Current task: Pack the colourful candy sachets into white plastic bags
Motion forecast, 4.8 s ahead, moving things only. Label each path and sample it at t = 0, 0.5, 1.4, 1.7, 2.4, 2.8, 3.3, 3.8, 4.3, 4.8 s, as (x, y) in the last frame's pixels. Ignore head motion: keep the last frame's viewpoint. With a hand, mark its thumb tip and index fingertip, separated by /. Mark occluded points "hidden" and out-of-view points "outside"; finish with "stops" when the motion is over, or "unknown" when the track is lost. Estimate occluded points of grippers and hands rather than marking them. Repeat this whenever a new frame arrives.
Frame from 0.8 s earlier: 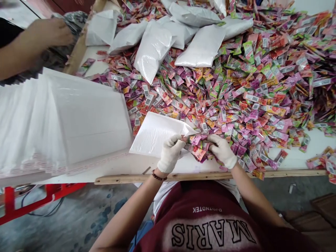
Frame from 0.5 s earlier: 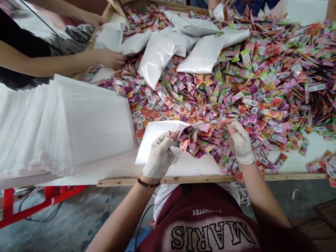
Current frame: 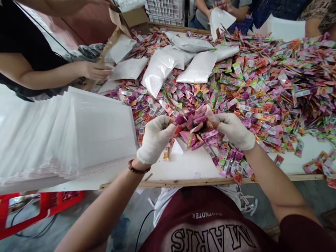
white padded plastic mailer bag: (181, 140) (195, 127) (180, 134) (181, 132) (182, 137) (182, 137) (183, 140) (182, 137) (180, 134) (181, 139)
left hand: (179, 128)/(172, 133) (174, 112)/(171, 117) (204, 155)/(201, 157) (199, 145)/(202, 137) (194, 160)/(197, 148) (196, 154)/(202, 145) (196, 156)/(195, 153) (181, 164)/(182, 165) (178, 151)/(177, 152) (184, 180)/(185, 167)
right hand: (210, 125)/(216, 132) (211, 114)/(223, 123) unknown

